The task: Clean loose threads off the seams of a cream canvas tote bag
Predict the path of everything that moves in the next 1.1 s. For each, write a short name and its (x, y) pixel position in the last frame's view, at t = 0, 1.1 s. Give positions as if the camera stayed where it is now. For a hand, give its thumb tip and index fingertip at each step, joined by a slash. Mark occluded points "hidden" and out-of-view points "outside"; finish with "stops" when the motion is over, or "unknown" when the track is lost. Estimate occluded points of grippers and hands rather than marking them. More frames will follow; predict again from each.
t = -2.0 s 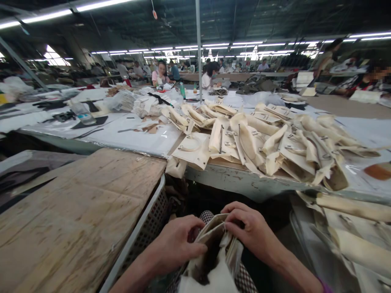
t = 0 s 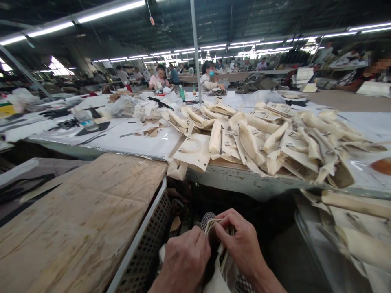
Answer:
cream canvas tote bag: (215, 260) (221, 252)
left hand: (203, 236)/(205, 248) (210, 220)/(211, 234)
right hand: (219, 224)/(222, 235) (233, 228)/(229, 232)

